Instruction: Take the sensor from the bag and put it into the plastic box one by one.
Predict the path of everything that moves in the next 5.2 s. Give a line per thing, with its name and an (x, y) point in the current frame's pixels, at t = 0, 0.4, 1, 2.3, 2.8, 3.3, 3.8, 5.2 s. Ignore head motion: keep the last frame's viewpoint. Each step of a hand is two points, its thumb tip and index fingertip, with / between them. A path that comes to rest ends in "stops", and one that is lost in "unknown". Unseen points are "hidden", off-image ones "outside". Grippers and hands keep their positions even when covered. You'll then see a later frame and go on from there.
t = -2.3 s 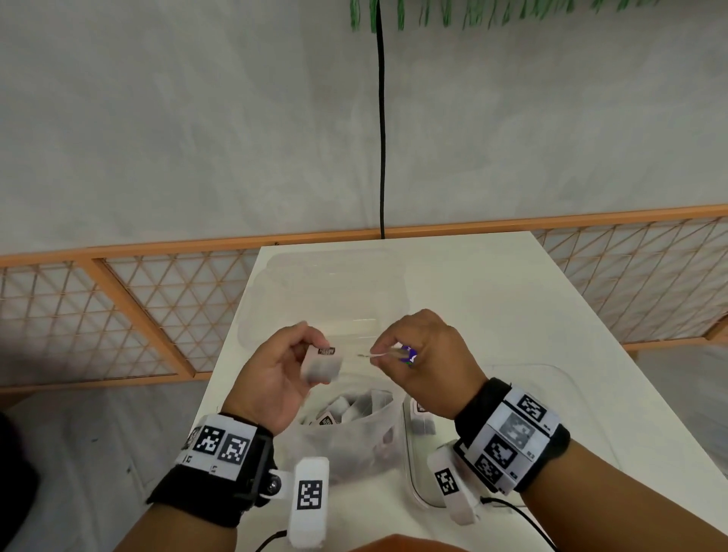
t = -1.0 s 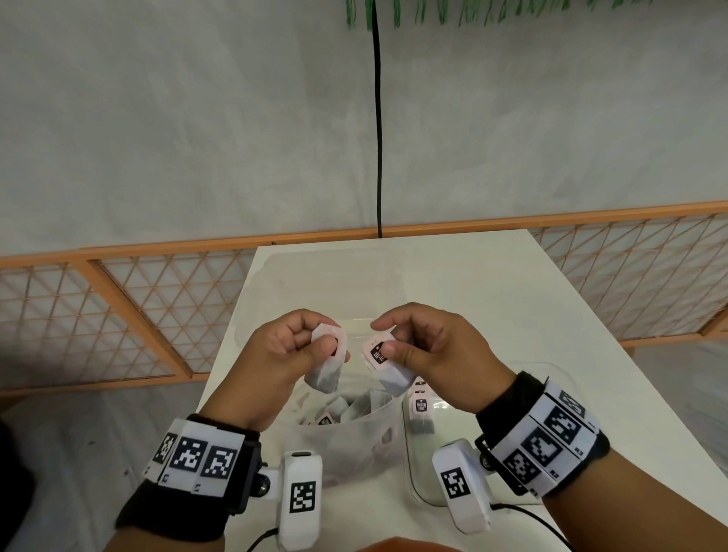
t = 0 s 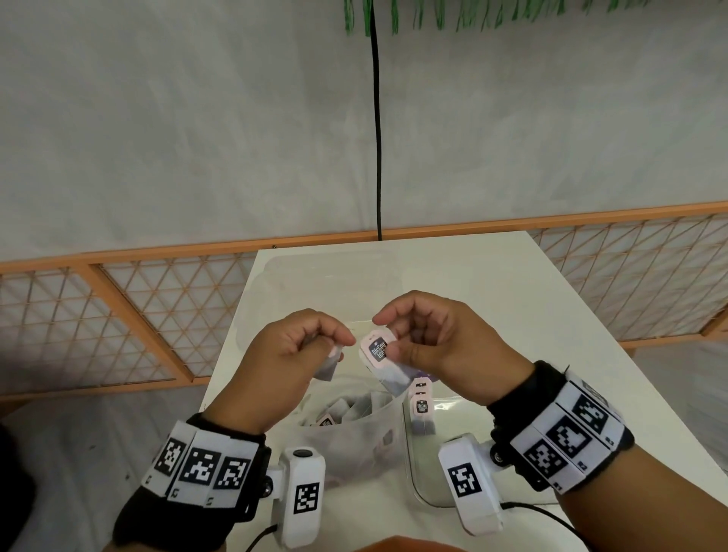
white sensor packet with pink tag: (330, 363) (331, 357) (327, 351) (316, 346) (329, 338) (332, 333) (330, 329) (342, 336)
white sensor packet with pink tag: (387, 360) (374, 358) (386, 361) (400, 319) (414, 311) (419, 317) (413, 322) (409, 326)
left hand: (327, 343)/(350, 345) (359, 339)/(354, 350) (335, 318)/(336, 339) (323, 315)/(326, 338) (350, 336)/(351, 334) (355, 335)/(355, 336) (354, 330)/(360, 331) (340, 313)/(353, 312)
right hand: (385, 349)/(377, 326) (369, 344)/(369, 335) (381, 349)/(369, 332) (389, 316)/(391, 324) (403, 308)/(396, 307) (376, 328)/(386, 327) (376, 322)/(376, 331) (371, 342)/(377, 350)

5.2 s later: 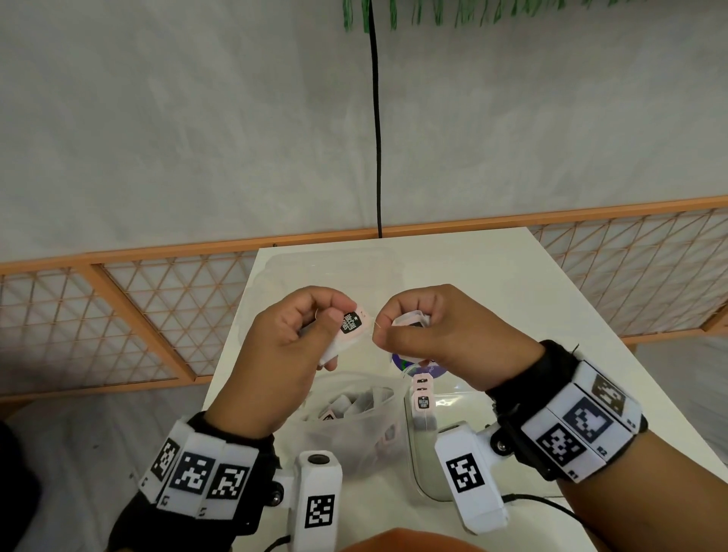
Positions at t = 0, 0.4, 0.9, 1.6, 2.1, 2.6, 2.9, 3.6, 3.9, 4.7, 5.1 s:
white sensor packet with pink tag: (344, 331) (339, 326) (343, 331) (347, 345) (353, 355) (356, 358) (354, 350) (350, 346) (351, 355) (347, 335) (349, 333)
white sensor packet with pink tag: (411, 321) (409, 321) (413, 329) (413, 357) (422, 364) (409, 364) (404, 369) (397, 366) (399, 375) (406, 366) (413, 355)
left hand: (342, 309)/(355, 308) (349, 327)/(365, 306) (356, 323)/(371, 322) (348, 328)/(357, 352) (361, 341)/(366, 362) (374, 363)/(371, 271) (380, 349)/(353, 270) (371, 348)/(362, 350) (364, 358)/(358, 361) (363, 354)/(351, 337) (357, 335)/(352, 339)
right hand: (372, 337)/(379, 344) (371, 330)/(378, 339) (374, 310)/(376, 319) (387, 334)/(371, 337) (366, 343)/(372, 344) (366, 336)/(376, 344) (368, 335)/(381, 342) (365, 329)/(373, 335) (367, 335)/(378, 346) (372, 329)/(378, 317) (377, 345)/(383, 347)

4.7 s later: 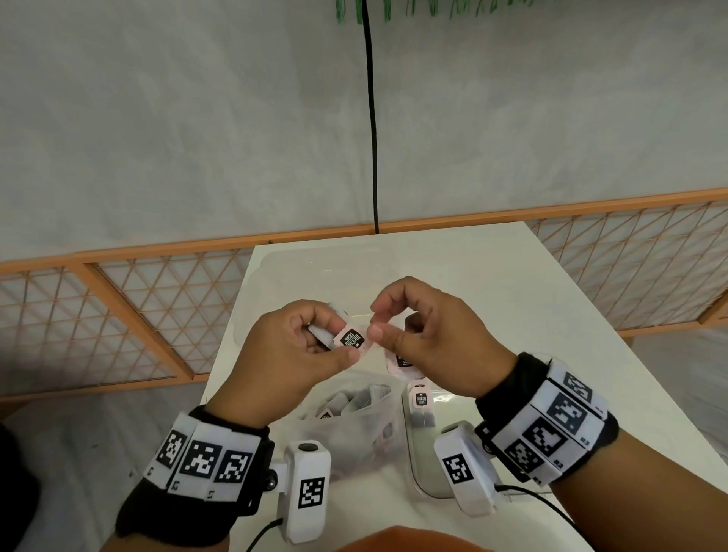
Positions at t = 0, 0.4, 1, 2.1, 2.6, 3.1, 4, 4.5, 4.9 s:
white sensor packet with pink tag: (342, 333) (345, 332) (344, 327) (344, 352) (333, 342) (331, 320) (335, 307) (326, 302) (311, 318)
white sensor packet with pink tag: (403, 364) (410, 353) (409, 372) (409, 331) (412, 323) (419, 335) (404, 335) (409, 337) (431, 355)
left hand: (359, 353)/(346, 336) (353, 333)/(348, 338) (342, 323)/(340, 331) (355, 376)/(355, 345) (342, 365)/(342, 349) (347, 341)/(336, 342) (331, 330)/(336, 333) (322, 324)/(327, 327) (312, 315)/(324, 313)
right hand: (368, 328)/(374, 315) (373, 343)/(379, 346) (372, 353)/(375, 358) (380, 322)/(381, 330) (388, 315)/(385, 324) (379, 318)/(370, 320) (353, 345)/(360, 341) (363, 345)/(367, 348) (395, 316)/(383, 304)

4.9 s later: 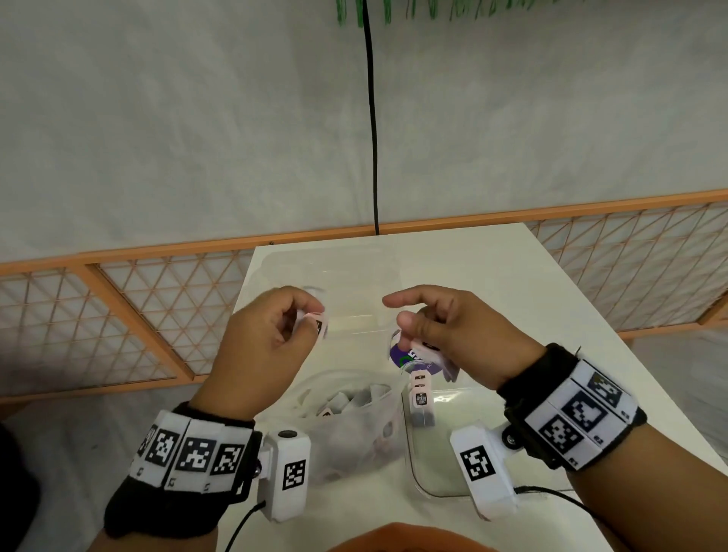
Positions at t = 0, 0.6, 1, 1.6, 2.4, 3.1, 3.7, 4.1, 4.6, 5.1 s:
white sensor packet with pink tag: (312, 318) (353, 345) (343, 345) (334, 348) (368, 351) (431, 404) (419, 406) (420, 408) (420, 408) hidden
white sensor packet with pink tag: (431, 354) (386, 336) (416, 325) (403, 366) (380, 356) (436, 410) (424, 414) (423, 422) stops
left hand: (313, 314)/(325, 312) (385, 341)/(369, 357) (349, 349)/(363, 334) (338, 325)/(339, 335) (365, 322)/(359, 281) (369, 356)/(350, 291) (351, 362)/(331, 304) (342, 365)/(335, 342) (323, 376)/(332, 382) (352, 431)/(361, 400)
right hand: (396, 315)/(383, 303) (370, 312)/(376, 270) (407, 306)/(408, 312) (389, 345)/(398, 351) (371, 330)/(387, 338) (438, 402)/(444, 403) (427, 420)/(431, 409) (429, 408)/(437, 404) (430, 395)/(427, 390) (385, 416)/(379, 411)

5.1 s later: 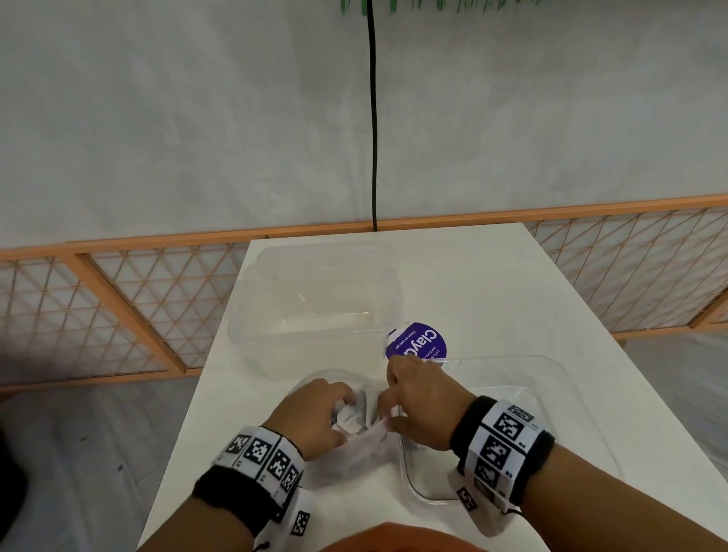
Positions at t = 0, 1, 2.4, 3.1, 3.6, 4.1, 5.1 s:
white sensor packet with pink tag: hidden (364, 407) (371, 367) (407, 364) (425, 443) stops
left hand: (346, 431)/(356, 400) (348, 434)/(342, 432) (354, 356)/(351, 322) (374, 368)/(365, 315) (352, 375)/(344, 330) (351, 381)/(343, 338) (330, 407)/(343, 403)
right hand: (380, 417)/(374, 412) (373, 389)/(379, 395) (364, 349)/(377, 354) (404, 363)/(425, 372) (434, 451)/(433, 437) (426, 435)/(429, 432) (396, 386)/(380, 378)

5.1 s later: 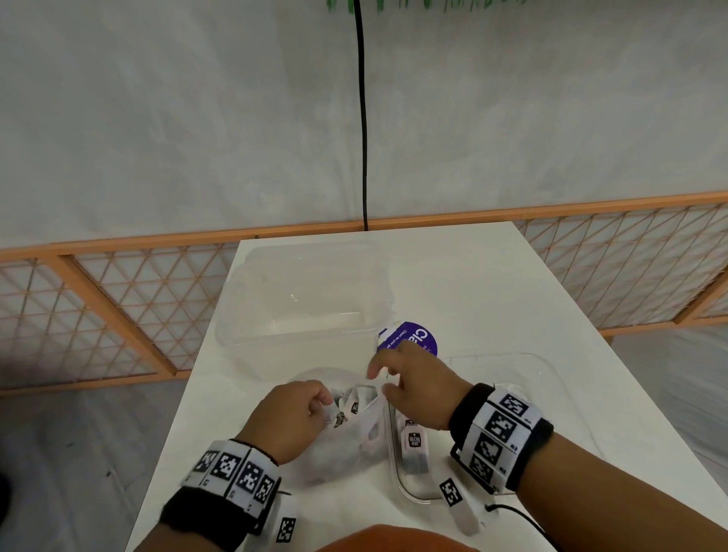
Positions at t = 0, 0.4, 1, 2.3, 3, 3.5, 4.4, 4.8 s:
white sensor packet with pink tag: hidden hidden (350, 399) (349, 386) (350, 381) (364, 374) (418, 467) (423, 466)
left hand: (320, 409)/(333, 405) (373, 397)/(348, 414) (336, 381)/(327, 373) (335, 368)/(339, 362) (336, 352)/(345, 328) (361, 373)/(359, 320) (344, 384)/(335, 335) (338, 385)/(330, 341)
right hand: (386, 386)/(370, 379) (378, 405)/(371, 410) (352, 414)/(340, 389) (354, 377)/(346, 370) (350, 367)/(362, 368) (363, 374)/(373, 372) (425, 463)/(423, 456) (426, 457)/(425, 437)

